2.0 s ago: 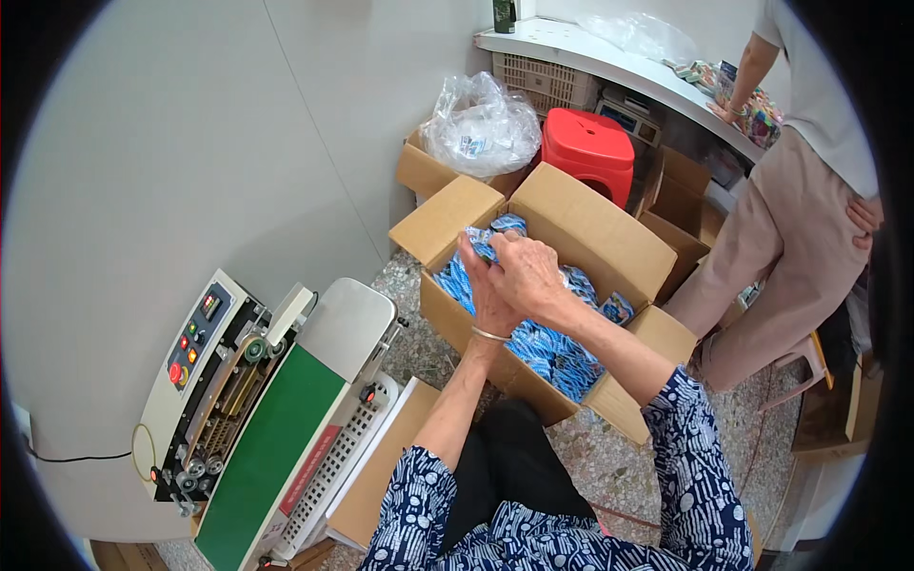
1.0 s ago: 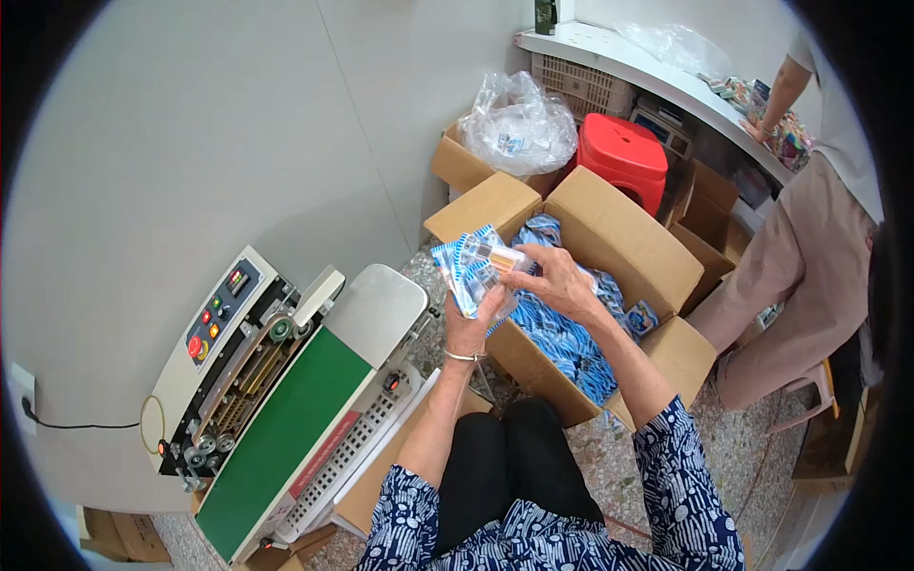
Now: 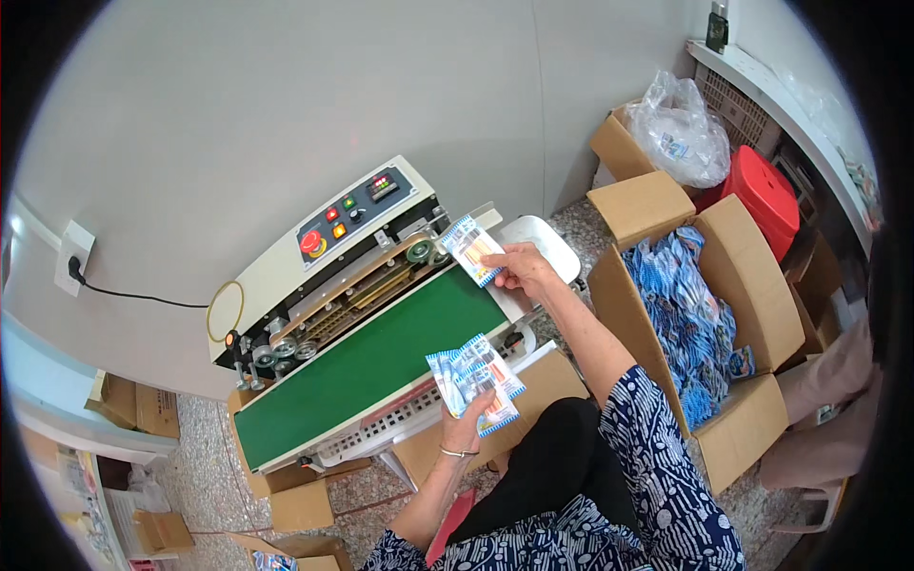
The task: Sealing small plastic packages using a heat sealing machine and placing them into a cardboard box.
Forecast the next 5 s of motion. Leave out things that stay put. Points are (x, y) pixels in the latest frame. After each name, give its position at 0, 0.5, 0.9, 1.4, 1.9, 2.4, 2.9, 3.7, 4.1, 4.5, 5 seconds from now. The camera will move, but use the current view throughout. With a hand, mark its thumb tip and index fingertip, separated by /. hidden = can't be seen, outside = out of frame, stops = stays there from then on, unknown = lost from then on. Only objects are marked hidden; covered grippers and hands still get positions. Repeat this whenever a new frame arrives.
stack of blue and white packets: (476, 381) (464, 383) (445, 352) (441, 355) (413, 357) (422, 379) (426, 334) (400, 345) (416, 351) (425, 352) (447, 345)
blue and white packet: (473, 250) (416, 278) (247, 391) (247, 391) (247, 391) (247, 391) hidden hidden hidden hidden hidden
blue and white packet: hidden hidden hidden (454, 317) (448, 279) (430, 273) (249, 395) (249, 395) (249, 395) (249, 395) hidden
blue and white packet: hidden hidden hidden hidden hidden hidden hidden (468, 256) (458, 265) (441, 278) (369, 322)
left hand: (492, 395)/(477, 373) (480, 394)/(464, 370) (460, 362)/(449, 341) (463, 355)/(449, 332) (434, 354)/(422, 338) (442, 379)/(434, 359) (439, 331)/(433, 312) (426, 339)/(421, 324) (445, 349)/(438, 332) (456, 351)/(451, 333) (471, 352)/(477, 328)
right hand: (483, 259)/(487, 263) (435, 288)/(444, 296) (489, 265)/(503, 258) (480, 314)/(476, 320) (477, 283)/(475, 287) (456, 274)/(458, 274) (455, 310)/(472, 316) (484, 266)/(496, 268) (464, 275)/(473, 274) (446, 285)/(453, 286) (458, 299)/(467, 307)

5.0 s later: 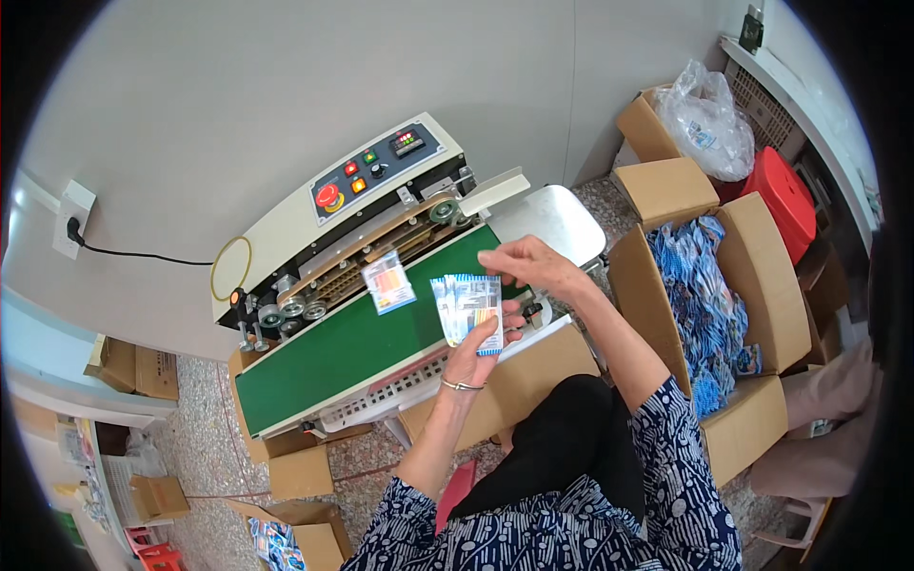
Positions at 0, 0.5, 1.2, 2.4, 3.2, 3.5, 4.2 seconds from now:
stack of blue and white packets: (468, 310) (489, 292) (469, 258) (470, 313) hidden hidden hidden
blue and white packet: hidden hidden (495, 260) (451, 249) (336, 315) stops
blue and white packet: hidden hidden hidden hidden (493, 263) (487, 262) (503, 222)
blue and white packet: hidden hidden hidden hidden (458, 283) (445, 280) (438, 298)
left hand: (494, 318)/(501, 295) (520, 321)/(517, 289) (487, 268)/(471, 246) (487, 319)/(488, 303) (484, 288)/(482, 273) (480, 283)/(477, 271) (476, 305)/(480, 298)
right hand: (485, 262)/(491, 272) (501, 272)/(506, 274) (501, 265)/(495, 261) (455, 246)/(462, 233) (498, 256)/(491, 258) (489, 267)/(483, 264) (502, 226)/(500, 227)

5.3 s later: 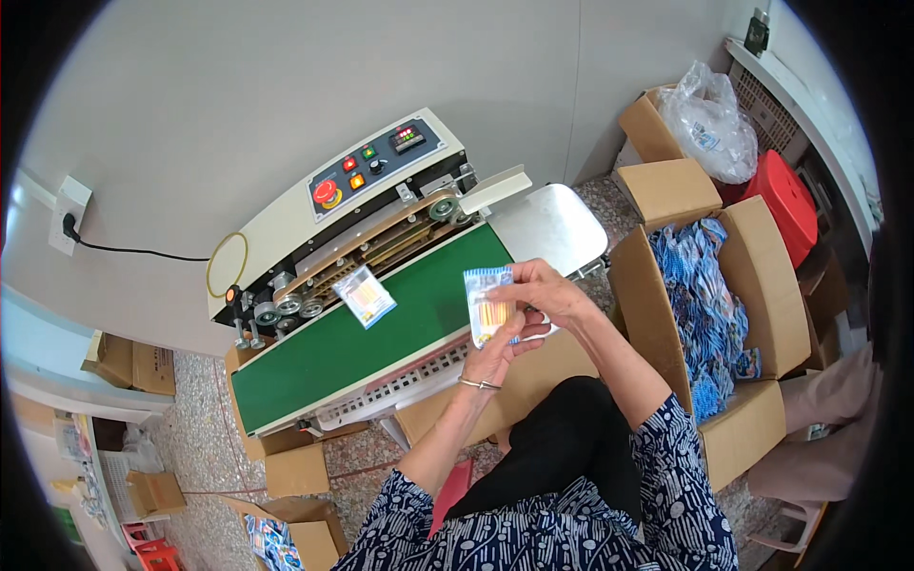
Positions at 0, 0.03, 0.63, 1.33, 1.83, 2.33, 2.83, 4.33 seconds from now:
blue and white packet: (490, 303) (497, 298) (498, 272) (483, 213) (673, 399) (673, 399) (673, 399) hidden
left hand: (516, 316)/(524, 302) (511, 313)/(519, 300) (495, 289)/(492, 279) (507, 345)/(504, 335) (528, 359)/(523, 349) (592, 391)/(594, 378) (597, 397)/(600, 384) (603, 395)/(607, 384)
right hand: (492, 293)/(486, 294) (496, 290)/(490, 289) (510, 277)/(507, 282) (477, 228)/(476, 226) (491, 249)/(503, 245) (722, 294)/(729, 294) (686, 280)/(709, 260) (704, 264)/(708, 253)

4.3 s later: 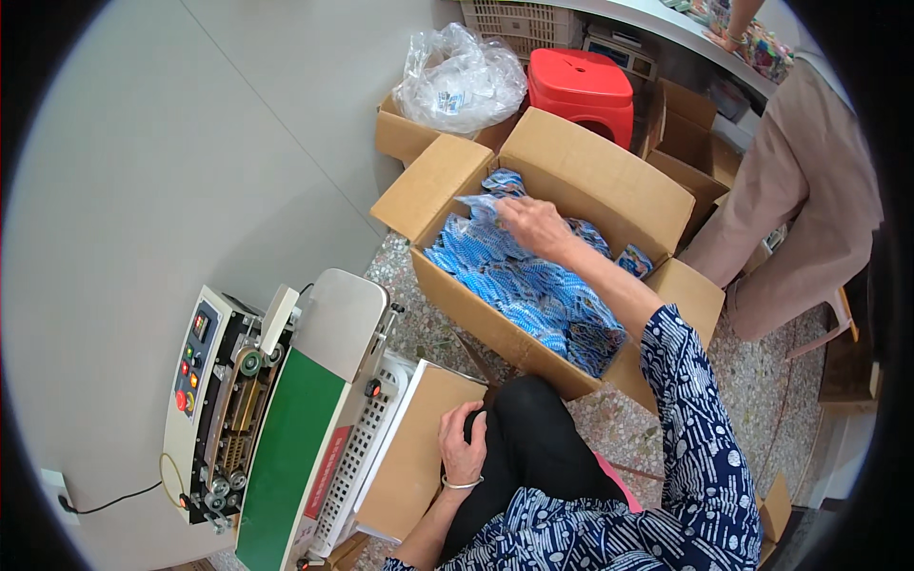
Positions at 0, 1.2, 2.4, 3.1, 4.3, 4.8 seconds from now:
blue and white packet: hidden hidden (436, 351) (365, 359) (242, 388) (223, 442)
blue and white packet: hidden (478, 242) (479, 244) (471, 217) (388, 305) (353, 315)
left hand: (481, 416)/(477, 405) (482, 402)/(478, 392) (454, 362)/(451, 353) (419, 354)/(405, 337) (290, 362)/(292, 358) (301, 426)/(298, 421)
right hand: (506, 225)/(501, 212) (526, 260)/(520, 240) (486, 249)/(471, 231) (478, 224)/(489, 216) (379, 314)/(381, 307) (335, 329)/(338, 325)

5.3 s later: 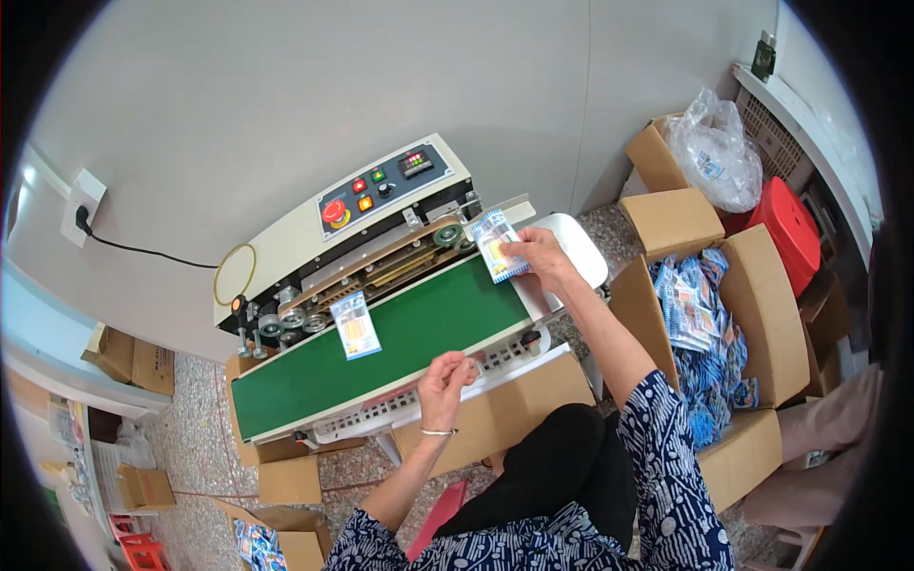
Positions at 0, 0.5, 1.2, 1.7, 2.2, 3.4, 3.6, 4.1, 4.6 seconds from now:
blue and white packet: (500, 246) (452, 276) (302, 338) (302, 338) (302, 338) hidden hidden hidden hidden
blue and white packet: hidden hidden (703, 302) (699, 315) (642, 306) (509, 249) (494, 246) (457, 271) (391, 312)
left hand: (466, 364)/(464, 356) (492, 398)/(492, 387) (511, 417)/(511, 407) (337, 415)/(333, 407) (494, 394)/(492, 378) (491, 344)/(475, 325) (495, 388)/(483, 367) (511, 407)/(500, 384) (533, 415)/(523, 393)
right hand: (500, 247)/(511, 248) (451, 270)/(460, 271) (702, 317)/(705, 293) (707, 322)/(718, 323) (645, 299)/(641, 294) (515, 257)/(513, 257) (501, 251)/(502, 254) (448, 276)/(456, 277) (627, 258)/(631, 249)

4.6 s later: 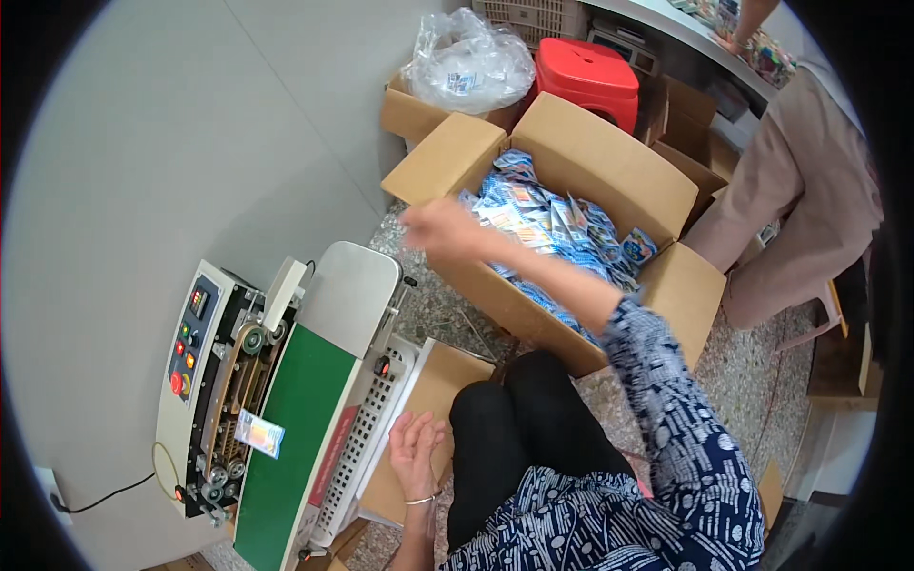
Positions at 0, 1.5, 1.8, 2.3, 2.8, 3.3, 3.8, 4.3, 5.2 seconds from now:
blue and white packet: hidden (402, 243) (378, 275) (317, 312) (298, 321) (278, 385) stops
blue and white packet: hidden (426, 273) (360, 325) (334, 398) (351, 430) (329, 408) (284, 363) (276, 340) (252, 453)
left hand: (428, 428)/(410, 413) (445, 258)/(423, 239) (390, 313)/(376, 297) (358, 389)/(345, 377) (376, 425)/(362, 413) (349, 403)/(339, 389) (303, 374)/(301, 356) (385, 419)/(376, 400) (425, 414)/(413, 396)
right hand: (407, 239)/(407, 227) (420, 250)/(414, 245) (392, 275)/(387, 276) (326, 314)/(321, 311) (304, 324)/(302, 318) (289, 363)/(299, 354) (318, 355)/(320, 354) (299, 333)/(307, 332) (527, 240)/(521, 216)

